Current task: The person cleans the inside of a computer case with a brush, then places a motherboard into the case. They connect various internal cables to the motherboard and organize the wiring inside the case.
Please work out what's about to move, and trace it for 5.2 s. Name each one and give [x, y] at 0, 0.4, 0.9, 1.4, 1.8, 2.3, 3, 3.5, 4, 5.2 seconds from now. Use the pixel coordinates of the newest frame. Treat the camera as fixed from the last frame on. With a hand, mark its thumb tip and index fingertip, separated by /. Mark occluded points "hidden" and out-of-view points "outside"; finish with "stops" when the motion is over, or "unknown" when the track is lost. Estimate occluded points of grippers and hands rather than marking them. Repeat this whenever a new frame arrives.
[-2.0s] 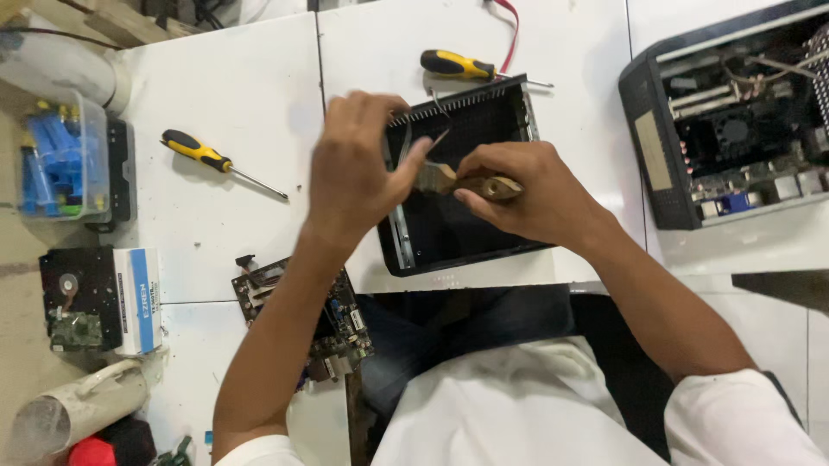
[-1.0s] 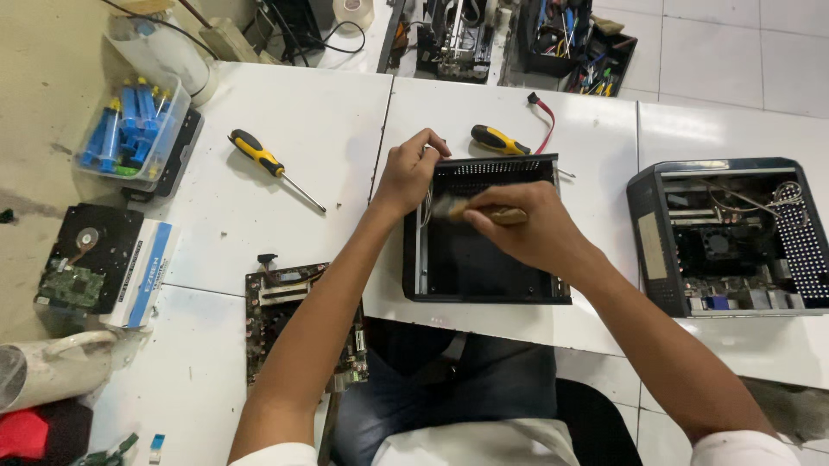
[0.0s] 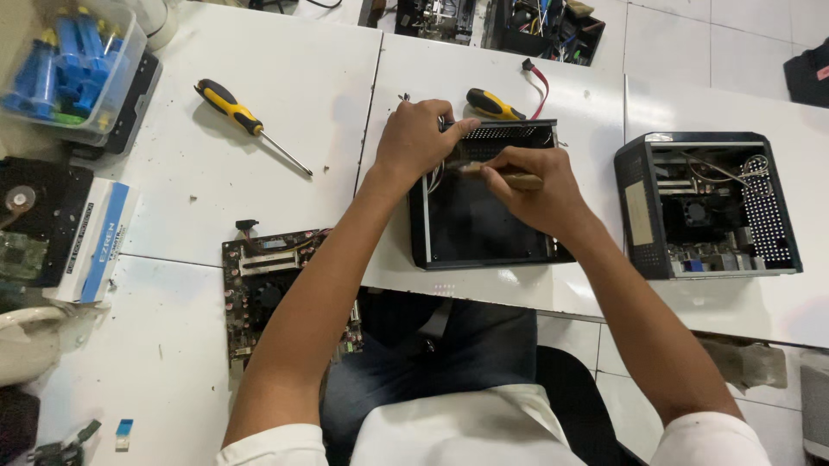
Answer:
wooden-handled paintbrush: [497, 176] [534, 184] [497, 226] [511, 175] [546, 153] [537, 175] [537, 172] [516, 206] [485, 196] [513, 224]
left hand: [479, 122]/[450, 131] [479, 121]/[449, 131] [477, 124]/[449, 135] [478, 122]/[446, 131] [482, 122]/[447, 134] [487, 130]/[452, 142] [483, 128]/[448, 138] [483, 128]/[445, 139] [484, 133]/[448, 143] [487, 131]/[438, 144]
right hand: [483, 164]/[482, 164] [519, 186]/[523, 183] [497, 231]/[495, 230] [513, 173]/[509, 171] [544, 146]/[542, 151] [526, 175]/[544, 193] [518, 164]/[546, 181] [497, 214]/[501, 221] [464, 197]/[462, 209] [510, 231]/[545, 237]

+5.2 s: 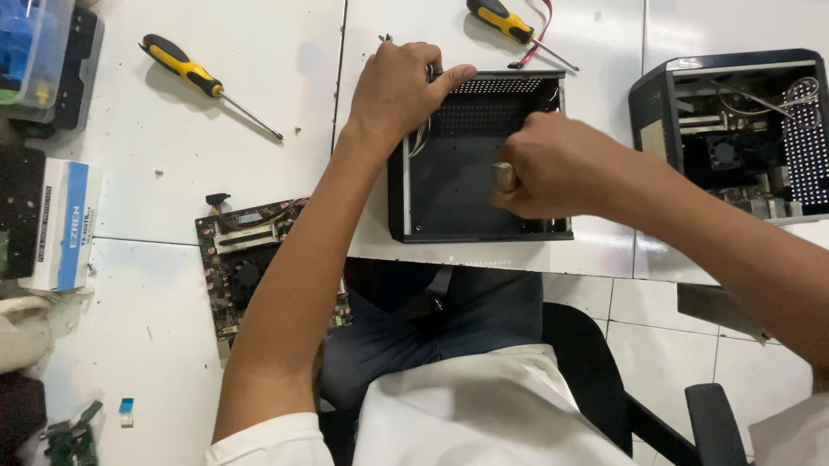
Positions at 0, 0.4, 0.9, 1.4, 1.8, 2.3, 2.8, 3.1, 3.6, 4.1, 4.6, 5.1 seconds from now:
wooden-handled paintbrush: [506, 177] [497, 165] [523, 102] [484, 120] [486, 120] [477, 167] [480, 168] [510, 149] [520, 164] [504, 185] [476, 192] [484, 136]
left hand: [475, 67]/[419, 88] [476, 69]/[426, 87] [474, 70]/[425, 87] [448, 52]/[423, 83] [474, 61]/[425, 86] [473, 62]/[426, 83] [469, 60]/[428, 83] [471, 63]/[426, 83] [479, 84]/[427, 81] stops
right hand: [504, 185]/[544, 190] [492, 164]/[515, 182] [512, 90]/[535, 118] [454, 125]/[446, 119] [452, 121]/[454, 130] [453, 170]/[451, 178] [452, 181]/[449, 176] [488, 136]/[491, 137] [526, 159]/[538, 159] [475, 209]/[529, 219] [455, 199]/[462, 218] [443, 130]/[439, 137]

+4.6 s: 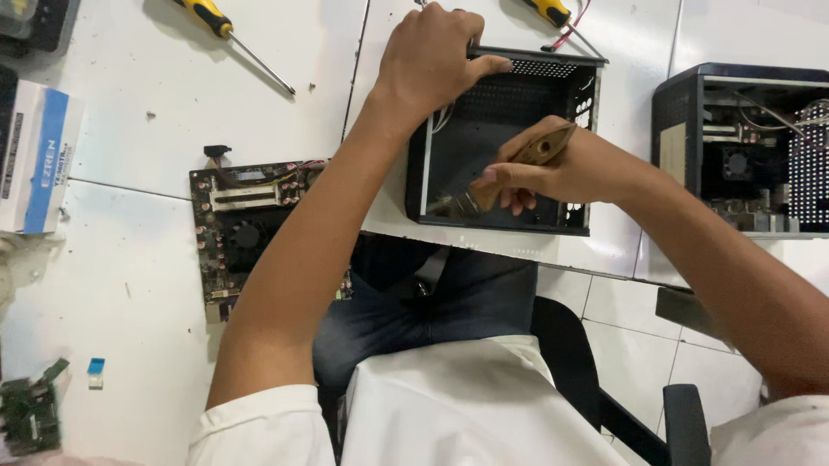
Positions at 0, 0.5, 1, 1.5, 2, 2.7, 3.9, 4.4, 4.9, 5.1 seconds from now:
wooden-handled paintbrush: [505, 173] [521, 115] [515, 130] [581, 123] [552, 130] [531, 156] [538, 108] [555, 108] [581, 111] [651, 33]
thin grey front-panel wires: [443, 54] [441, 54] [446, 58] [455, 62] [449, 55] [442, 58] [435, 117] [445, 121] [444, 118] [436, 21]
left hand: [514, 62]/[459, 55] [515, 61]/[462, 55] [507, 36]/[457, 59] [515, 55]/[451, 63] [516, 52]/[459, 58] [515, 50]/[457, 62] [516, 45]/[464, 61] [513, 47]/[463, 61] [515, 49]/[469, 51] [488, 53]/[455, 35]
right hand: [483, 178]/[485, 199] [479, 104]/[471, 111] [473, 126]/[469, 142] [560, 115]/[558, 107] [532, 129]/[544, 130] [517, 168]/[567, 188] [492, 96]/[487, 94] [535, 110]/[534, 107] [567, 127]/[559, 115] [684, 39]/[668, 23]

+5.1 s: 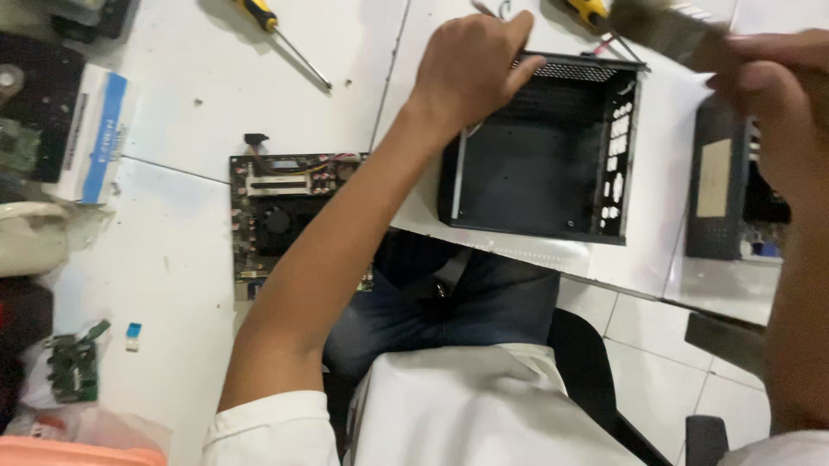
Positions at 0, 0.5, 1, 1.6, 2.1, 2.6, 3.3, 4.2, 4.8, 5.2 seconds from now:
wooden-handled paintbrush: [719, 52] [693, 154] [654, 195] stops
black computer case: [541, 145] [554, 153] [554, 153] [554, 153] [554, 153] [554, 153] [549, 159] [535, 165] [560, 144] [554, 147]
small motherboard with fan: [302, 224] [302, 224] [309, 225] [317, 207] [574, 172] [629, 109] [788, 90] [553, 144] [578, 155] [568, 153]
thin grey front-panel wires: [495, 26] [517, 78] [517, 78] [543, 78] hidden hidden [563, 60] [489, 27] [458, 13] [454, 21]
left hand: [541, 61]/[510, 41] [491, 266]/[519, 251] [323, 254]/[323, 187] [328, 244]/[316, 205] [588, 220]/[623, 175] [659, 152]/[707, 70] [526, 138]/[502, 86] [489, 34]/[502, 60] [492, 21]/[518, 37] [495, 34]/[523, 32]
right hand: [755, 61]/[739, 43] [684, 187]/[674, 176] [656, 168]/[656, 133] [544, 96]/[528, 82] [578, 43]/outside [777, 91]/[729, 26] outside [593, 75]/[588, 56] [598, 69]/[592, 57] [591, 179]/[607, 65]

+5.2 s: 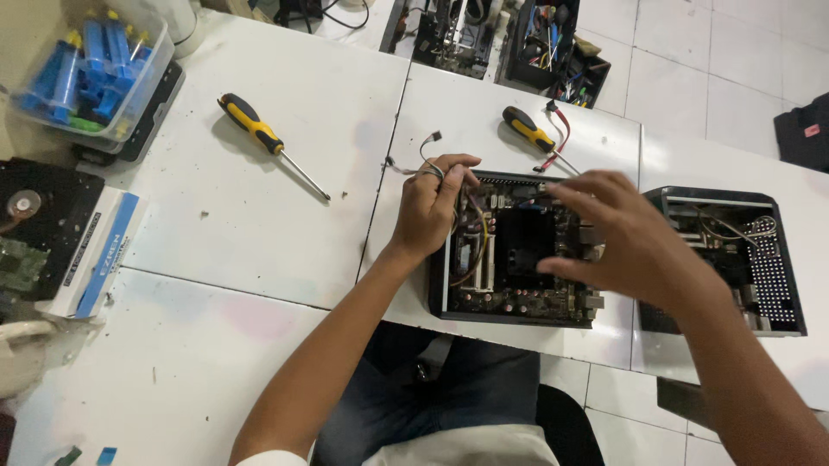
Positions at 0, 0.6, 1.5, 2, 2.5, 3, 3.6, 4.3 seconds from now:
small motherboard with fan: [525, 251] [521, 250] [529, 253] [533, 253] [542, 251] [566, 232] [523, 231] [521, 245]
thin grey front-panel wires: [427, 168] [437, 166] [533, 162] stops
left hand: [457, 168]/[477, 164] [480, 178]/[480, 157] [533, 281]/[564, 206] [526, 275]/[575, 220] [540, 271]/[582, 230] [555, 259]/[598, 211] [535, 267]/[559, 225] [537, 277]/[559, 249]
right hand: [546, 274]/[544, 188] [580, 209]/[585, 198] [579, 172]/[569, 175] [584, 174]/[575, 181] [593, 170]/[577, 187] [614, 168]/[575, 185] [600, 168]/[571, 180] [585, 173]/[577, 196]

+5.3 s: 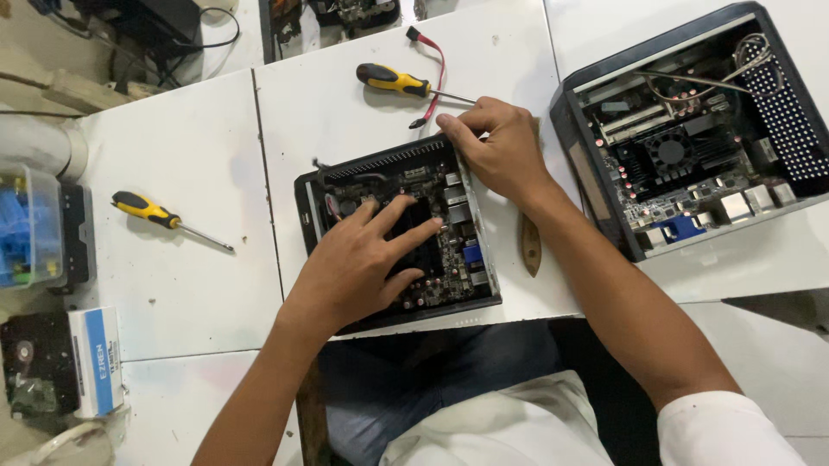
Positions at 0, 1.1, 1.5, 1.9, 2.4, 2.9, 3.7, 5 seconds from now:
black computer case: [399, 233] [420, 231] [402, 243] stops
small motherboard with fan: [404, 237] [411, 243] [399, 251] [375, 263] [403, 252] stops
thin grey front-panel wires: [324, 175] [324, 175] [283, 173] [193, 218] [128, 288] [238, 238] [185, 261] [259, 246]
left hand: [417, 270]/[441, 221] [371, 238]/[389, 220] [372, 240]/[387, 231] [385, 248]/[384, 236] [422, 263]/[412, 226] [317, 219]/[320, 209] [273, 222]/[307, 230] [392, 245]/[399, 234]
right hand: [443, 116]/[449, 139] [453, 114]/[454, 125] [324, 155]/[331, 123] [231, 166]/[232, 174] [236, 253]/[248, 253] [305, 197]/[286, 159] [373, 168]/[360, 162] [251, 203]/[233, 199]

